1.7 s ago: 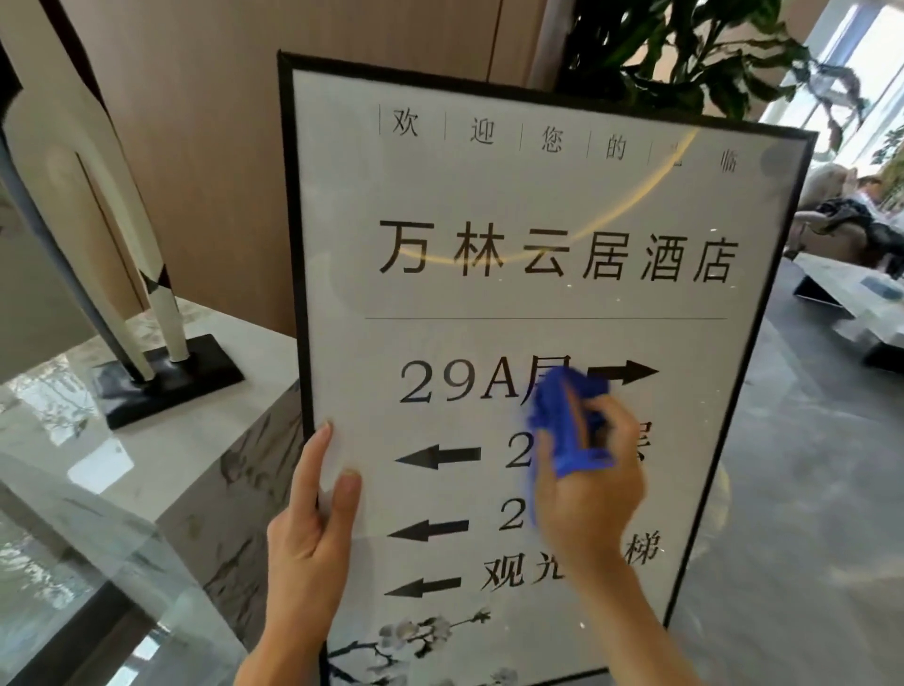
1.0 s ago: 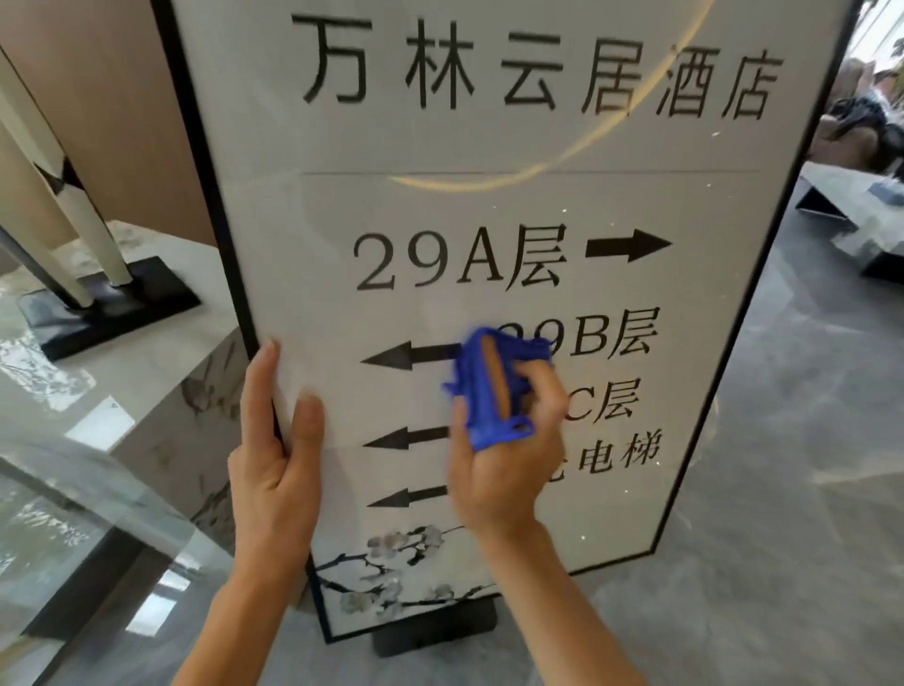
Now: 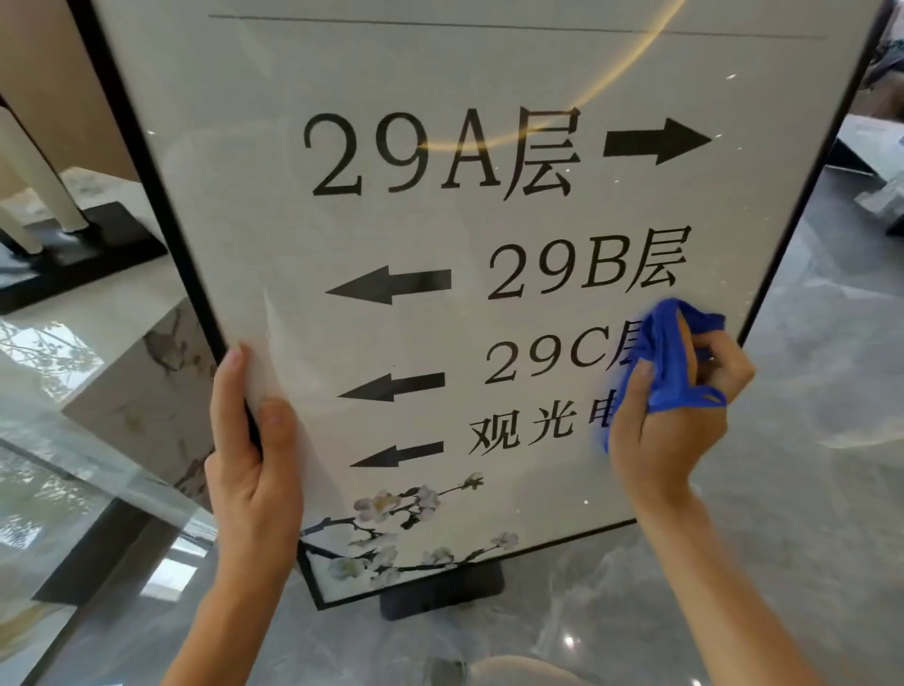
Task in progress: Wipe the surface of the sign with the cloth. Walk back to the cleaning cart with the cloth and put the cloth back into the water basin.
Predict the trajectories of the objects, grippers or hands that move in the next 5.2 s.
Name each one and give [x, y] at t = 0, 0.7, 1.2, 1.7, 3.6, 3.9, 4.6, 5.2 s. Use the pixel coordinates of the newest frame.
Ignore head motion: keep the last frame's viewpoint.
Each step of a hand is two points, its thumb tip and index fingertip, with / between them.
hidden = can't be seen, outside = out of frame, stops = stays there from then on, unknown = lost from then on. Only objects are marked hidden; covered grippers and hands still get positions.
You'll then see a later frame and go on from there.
blue cloth: [667, 361] [349, 490] [624, 442] [549, 490] hidden [534, 573] [817, 567] hidden
right hand: [649, 350]/[672, 329] [322, 501]/[309, 460] [606, 431]/[609, 409] [532, 477]/[529, 468] unknown

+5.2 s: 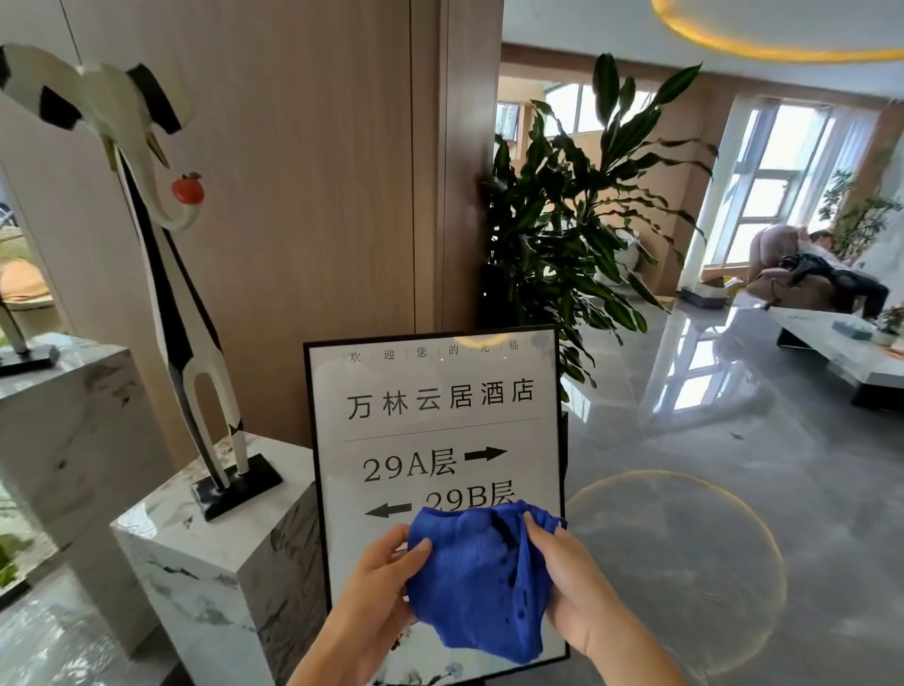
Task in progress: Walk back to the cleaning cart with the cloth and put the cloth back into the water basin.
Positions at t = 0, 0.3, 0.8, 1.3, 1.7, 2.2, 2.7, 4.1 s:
blue cloth: [480, 577] [484, 579] [484, 575] [486, 580] [483, 581] [490, 570] [496, 563] hidden
left hand: [432, 546]/[445, 538] [450, 536]/[457, 521] [450, 530]/[455, 520] [456, 540]/[463, 524] [434, 536]/[439, 520] [453, 591]/[465, 539] [452, 559]/[473, 535] outside
right hand: [520, 519]/[498, 524] [517, 516]/[492, 522] [514, 511]/[491, 513] [517, 511]/[487, 519] [524, 579]/[530, 498] [529, 578]/[517, 526] [538, 568]/[526, 544] unknown

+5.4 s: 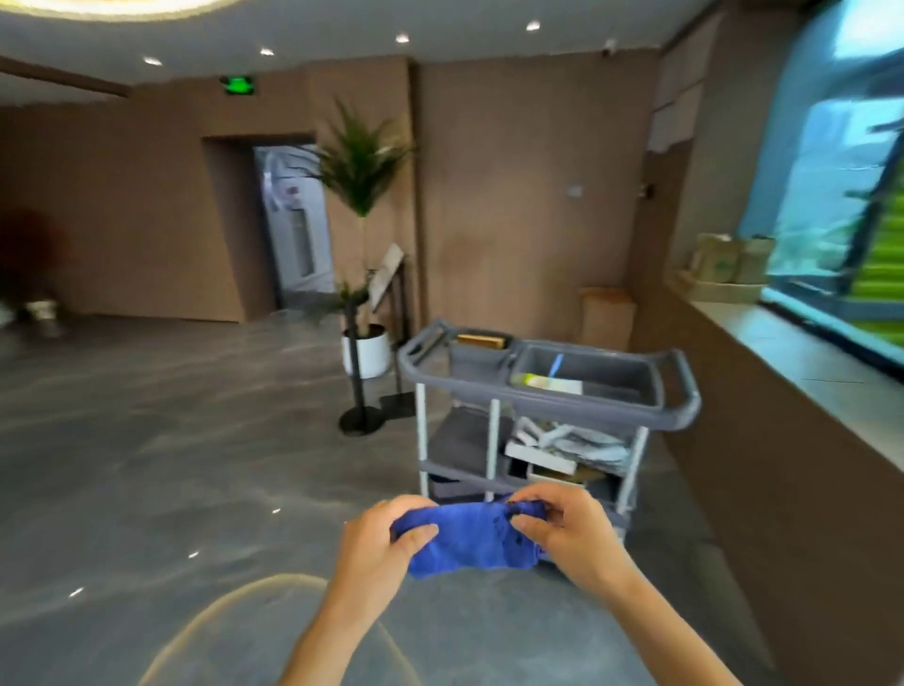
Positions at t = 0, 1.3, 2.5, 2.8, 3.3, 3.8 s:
blue cloth: [470, 536] [605, 371] [615, 343] [612, 354] [610, 381] [606, 401]
left hand: [427, 537]/[439, 521] [587, 362]/[591, 352] [598, 345]/[604, 334] [597, 352]/[601, 344] [596, 383]/[602, 374] [593, 403]/[592, 398]
right hand: [517, 525]/[506, 514] [634, 373]/[629, 367] [634, 345]/[630, 339] [630, 357]/[625, 350] [624, 386]/[621, 380] [619, 405]/[619, 400]

